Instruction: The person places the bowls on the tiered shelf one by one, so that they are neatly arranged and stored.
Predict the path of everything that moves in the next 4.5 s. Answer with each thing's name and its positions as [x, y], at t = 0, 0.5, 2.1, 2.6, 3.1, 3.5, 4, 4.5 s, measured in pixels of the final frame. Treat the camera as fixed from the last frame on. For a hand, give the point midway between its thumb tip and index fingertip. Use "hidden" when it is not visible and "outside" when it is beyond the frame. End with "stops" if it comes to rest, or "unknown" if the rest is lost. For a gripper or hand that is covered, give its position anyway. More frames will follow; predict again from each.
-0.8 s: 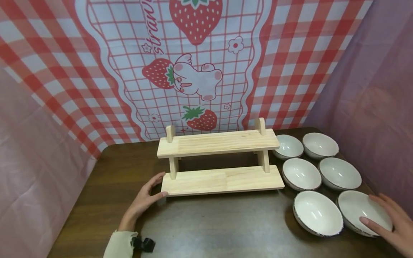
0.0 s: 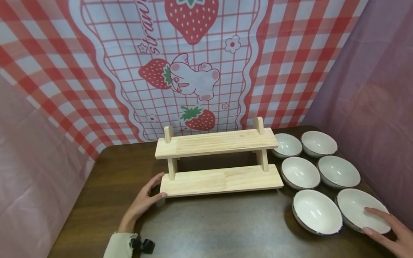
white bowl with dark rim: [363, 211] [364, 211] hidden [366, 197] [351, 181] [336, 170] [321, 161] [309, 152]
right hand: [366, 214] [367, 228] unknown

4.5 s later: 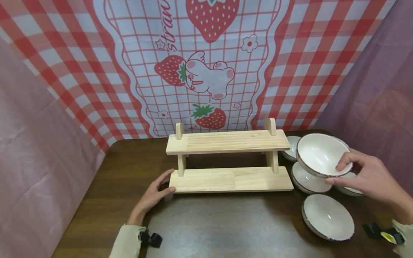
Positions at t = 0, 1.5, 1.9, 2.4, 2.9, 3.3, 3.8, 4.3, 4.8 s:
white bowl with dark rim: [324, 156] [272, 131] [254, 128] [235, 126] [220, 125] [208, 126] [197, 129] [189, 132] [187, 134]
right hand: [335, 176] [284, 149] [265, 145] [247, 142] [231, 140] [219, 141] [208, 142] [199, 144] [197, 146]

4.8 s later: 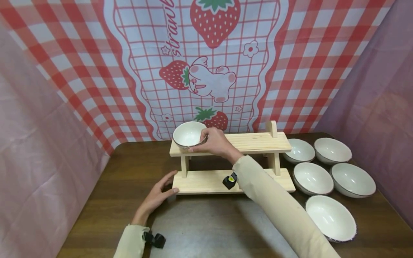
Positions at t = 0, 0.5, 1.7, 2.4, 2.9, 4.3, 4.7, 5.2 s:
right hand: [200, 147] [199, 148] [215, 138] [250, 146] [275, 156] [334, 198] [340, 210] [338, 222]

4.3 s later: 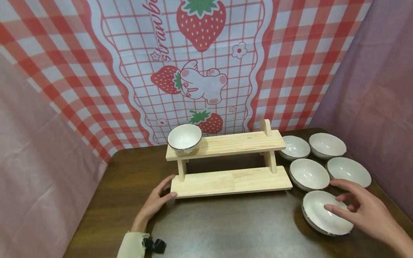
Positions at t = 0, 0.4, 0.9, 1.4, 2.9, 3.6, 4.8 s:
white bowl with dark rim: [327, 214] [327, 214] [327, 214] [329, 213] [332, 210] [328, 196] [306, 161]
right hand: [329, 194] [336, 205] [335, 216] [331, 222] [340, 229] [336, 216] [314, 181]

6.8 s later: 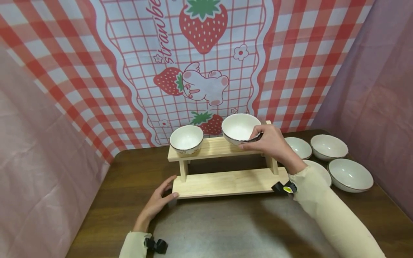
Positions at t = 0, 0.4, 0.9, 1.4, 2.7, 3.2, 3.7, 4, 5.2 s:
white bowl with dark rim: [241, 130] [233, 130] [226, 132] [223, 135] stops
right hand: [249, 145] [240, 144] [233, 145] [230, 148] [231, 141] [245, 137] [263, 138] [273, 140] [320, 150]

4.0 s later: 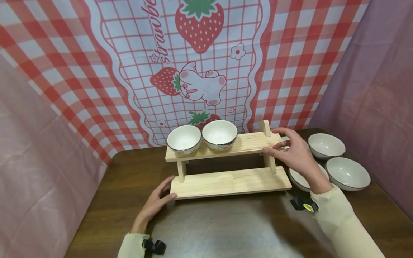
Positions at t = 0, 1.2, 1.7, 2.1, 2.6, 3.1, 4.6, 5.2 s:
white bowl with dark rim: [348, 173] [348, 173] [348, 173] [348, 173] [348, 173] [349, 174] [351, 174] [356, 164]
right hand: [271, 139] [317, 149] [337, 156] [344, 160] [353, 167] [356, 174] [348, 186] [352, 181]

